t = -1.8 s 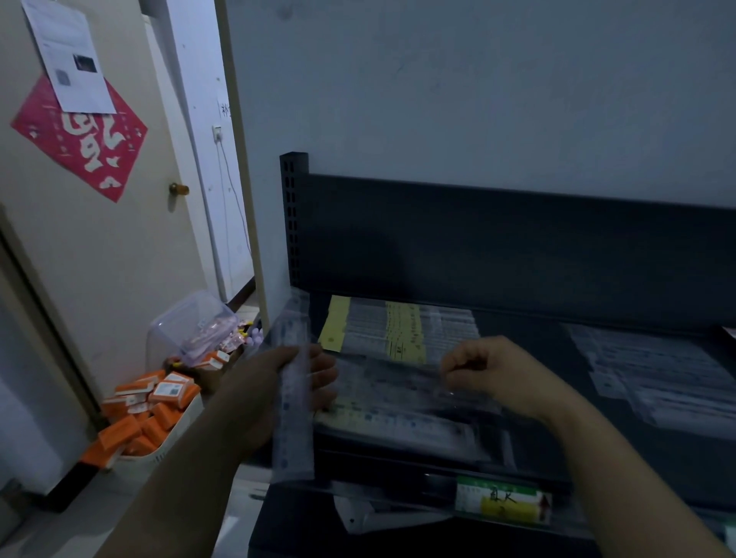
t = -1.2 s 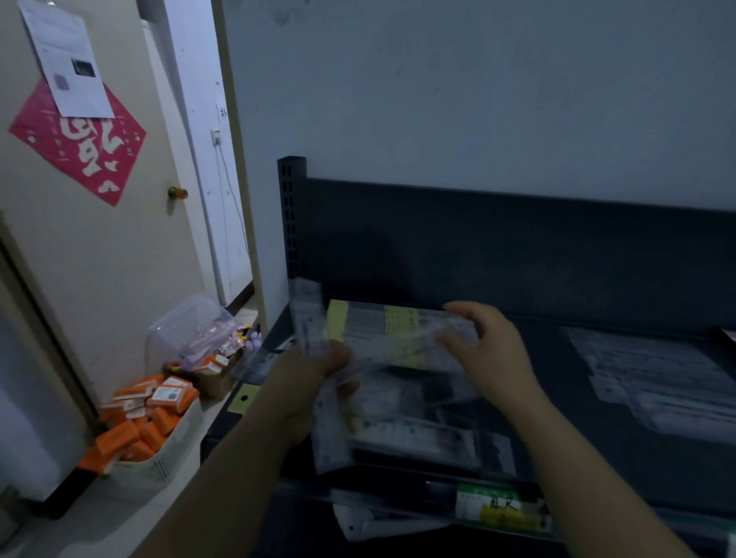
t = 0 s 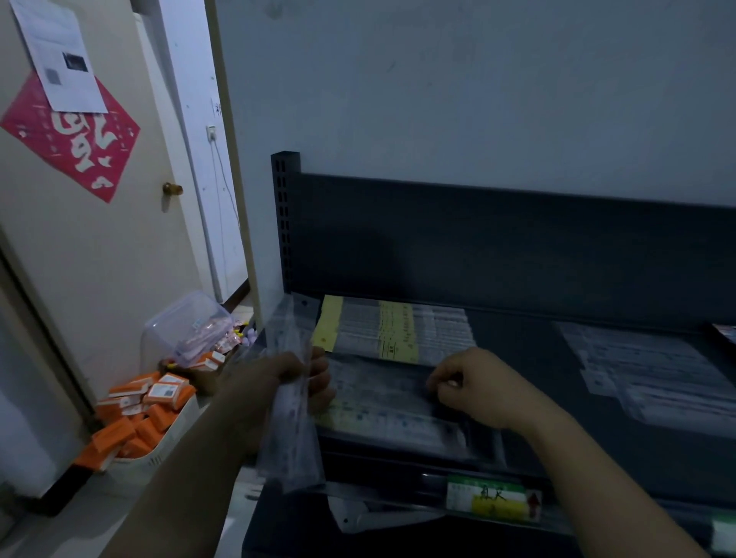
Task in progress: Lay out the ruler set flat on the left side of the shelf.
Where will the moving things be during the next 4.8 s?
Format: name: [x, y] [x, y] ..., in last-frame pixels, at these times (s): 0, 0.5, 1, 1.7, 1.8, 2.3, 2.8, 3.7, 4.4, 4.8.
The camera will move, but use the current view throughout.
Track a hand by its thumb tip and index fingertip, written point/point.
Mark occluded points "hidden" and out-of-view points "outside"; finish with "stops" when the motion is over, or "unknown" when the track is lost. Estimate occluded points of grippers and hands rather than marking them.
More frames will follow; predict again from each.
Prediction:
bundle of clear packaged rulers: [291, 396] [354, 409] [290, 413] [248, 408] [247, 408] [243, 408] [297, 370] [303, 383] [324, 345] [324, 339]
clear packaged ruler: [385, 385] [373, 397] hidden hidden hidden hidden hidden hidden hidden hidden
clear packaged ruler: hidden hidden [369, 393] [315, 379] [309, 379] [320, 370] [351, 381] [375, 337] hidden hidden
left hand: [310, 371]/[312, 357] [390, 387]/[400, 387] [308, 376]/[316, 365] [260, 374]/[269, 361] [261, 374]/[269, 362] [264, 373]/[273, 360] [321, 321]/[328, 330] [331, 335]/[325, 338] [324, 301]/[335, 308] [317, 292]/[326, 301]
right hand: [435, 387]/[423, 388] [392, 356]/[371, 350] [403, 412]/[409, 396] [337, 398]/[346, 378] [328, 394]/[343, 382] [341, 358]/[359, 377] [349, 350]/[345, 373] [393, 351]/[389, 357] [371, 367]/[367, 354] [366, 356]/[352, 357]

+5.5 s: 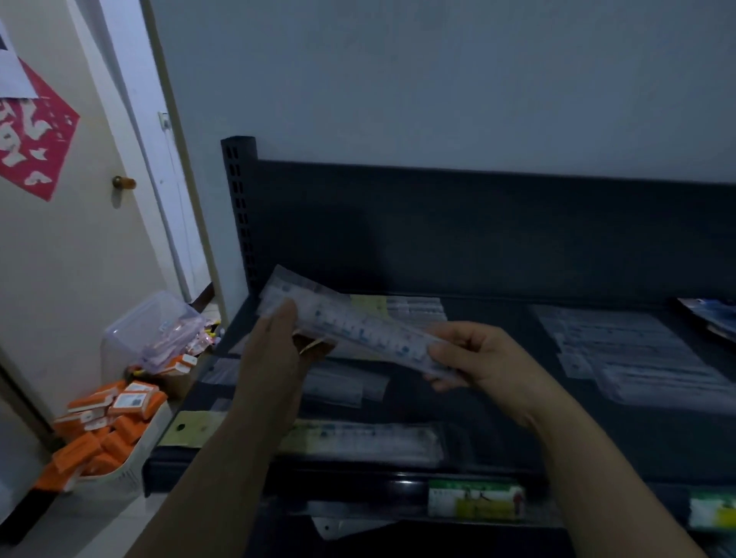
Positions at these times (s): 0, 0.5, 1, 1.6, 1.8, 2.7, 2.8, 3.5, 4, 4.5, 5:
bundle of clear packaged rulers: [359, 329] [623, 358] outside outside outside [698, 412] stops
small bundle of clear packaged rulers: [305, 382] [305, 382] [305, 382] [305, 382] [305, 382] [305, 382] [305, 382] [264, 355] [210, 384] [240, 379] [191, 380]
clear packaged ruler: hidden hidden hidden hidden hidden hidden hidden hidden [284, 367] [267, 370] hidden
left hand: [294, 299]/[311, 300] [517, 345]/[508, 323] [622, 384]/[607, 358] [664, 421]/[635, 378] [658, 409]/[627, 368] [321, 378]/[312, 360] [279, 384]/[272, 365] [251, 352]/[251, 363] [181, 368]/[184, 362] [237, 330]/[237, 329] [189, 350]/[195, 343]
right hand: [430, 351]/[418, 340] [651, 372]/[638, 358] [735, 401]/[716, 384] outside/[703, 374] outside/[708, 360] [407, 373]/[391, 347] [364, 378]/[363, 366] [281, 370]/[304, 394] [327, 386]/[341, 394] [269, 366]/[284, 395] [328, 442]/[330, 413]

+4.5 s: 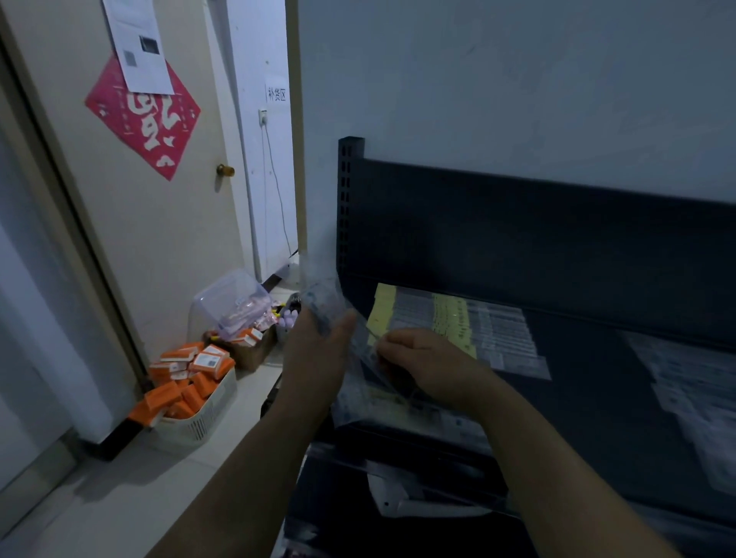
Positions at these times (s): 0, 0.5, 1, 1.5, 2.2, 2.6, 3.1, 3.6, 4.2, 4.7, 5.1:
small bundle of clear packaged rulers: [336, 351] [294, 345] [327, 351] [347, 344] [315, 357] [301, 362] [366, 310] [492, 344] outside outside outside
clear packaged ruler: [414, 414] [417, 413] [460, 334] [433, 313] hidden hidden hidden hidden hidden hidden hidden
ruler in yellow-labelled sleeve: hidden hidden [398, 348] [398, 348] [391, 343] [380, 368] [374, 371] stops
left hand: [351, 305]/[346, 306] [305, 317]/[307, 312] [342, 314]/[348, 322] [384, 322]/[376, 319] [327, 309]/[342, 316] [294, 290]/[306, 315] [365, 295]/[391, 293] [463, 331]/[462, 335] [713, 385]/[735, 420] outside outside/[703, 403]
right hand: [374, 341]/[382, 369] [416, 419]/[418, 395] [451, 309]/[442, 312] [446, 310]/[455, 300] [430, 345]/[422, 348] [450, 393]/[428, 391] [413, 360]/[409, 333] [571, 385]/[560, 362] outside outside outside

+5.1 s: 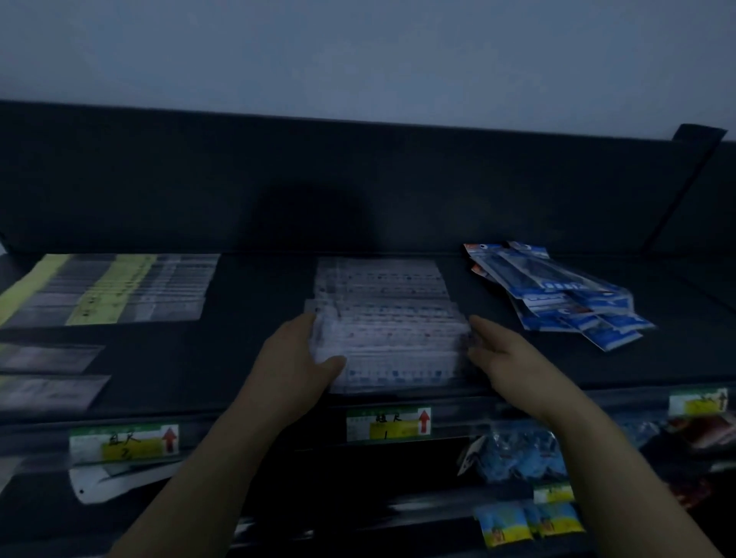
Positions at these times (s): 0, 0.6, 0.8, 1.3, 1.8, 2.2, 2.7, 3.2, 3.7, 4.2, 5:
ruler in yellow-labelled sleeve: [35, 358] [35, 358] [35, 358] [35, 358] [35, 358] [17, 356] [3, 357] [13, 337] [30, 317] stops
ruler in yellow-labelled sleeve: [40, 392] [40, 392] [40, 392] [40, 392] [40, 392] [40, 392] [40, 392] [40, 392] [40, 392] [37, 371] [83, 346]
left hand: [345, 350]/[319, 307] [331, 308]/[334, 297] [336, 304]/[335, 290] [308, 289]/[304, 283] [63, 317]/[62, 296] outside outside outside outside outside outside
right hand: [470, 346]/[453, 318] [464, 323]/[458, 306] [455, 320]/[452, 305] [381, 298]/[385, 264] [150, 310]/[158, 270] [18, 365]/[58, 332] [44, 365]/[76, 339] [97, 335]/[94, 328] [58, 369]/[83, 335] [67, 370]/[80, 362] [107, 364]/[106, 331]

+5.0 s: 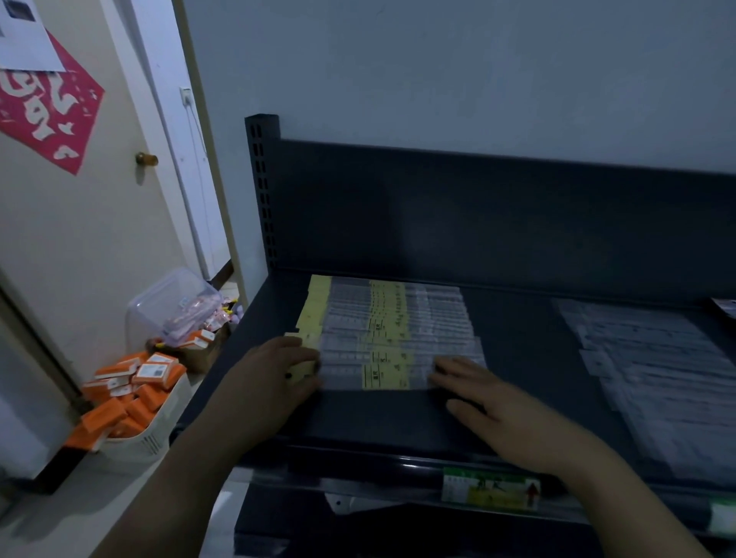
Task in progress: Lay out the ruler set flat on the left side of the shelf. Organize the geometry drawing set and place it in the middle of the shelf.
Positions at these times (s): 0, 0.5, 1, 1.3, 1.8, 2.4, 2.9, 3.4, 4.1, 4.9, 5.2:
left hand: [324, 375]/[325, 346] [318, 365]/[301, 324] [314, 355]/[306, 333] [325, 330]/[316, 306] [365, 345]/[348, 308] [396, 315]/[389, 305] [544, 365]/[538, 372] [734, 386]/[714, 383] outside outside outside
right hand: [444, 401]/[423, 364] [474, 383]/[471, 342] [475, 380]/[478, 339] [474, 350]/[484, 320] [423, 347]/[442, 310] [474, 335]/[491, 296] [653, 409]/[651, 384] outside outside outside outside

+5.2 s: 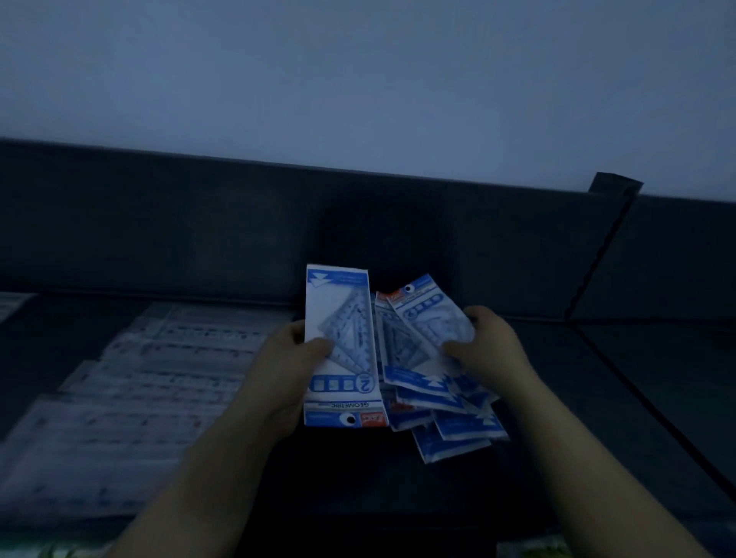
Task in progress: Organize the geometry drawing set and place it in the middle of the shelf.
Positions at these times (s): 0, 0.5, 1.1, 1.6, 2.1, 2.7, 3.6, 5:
blue and white set square pack: [342, 347] [314, 341] [288, 344] [279, 338] [319, 318] [305, 368] [282, 359] [274, 375]
blue and white set square pack: [440, 330] [414, 308] [364, 336] [370, 323] [404, 311] [323, 359] [308, 349] [297, 374]
blue and white set square pack: hidden hidden hidden hidden hidden [449, 346] [392, 303] [313, 357]
left hand: [332, 340]/[331, 332] [304, 326]/[315, 324] [278, 337]/[296, 328] [271, 330]/[286, 320] [269, 291]/[320, 287] [323, 328]/[328, 322] [296, 307]/[308, 318] [307, 332]/[311, 331]
right hand: [443, 340]/[458, 318] [415, 313]/[423, 310] [375, 332]/[373, 336] [390, 324]/[381, 319] [420, 300]/[415, 313] [369, 328]/[358, 346] [428, 293]/[423, 281] [405, 367]/[376, 349]

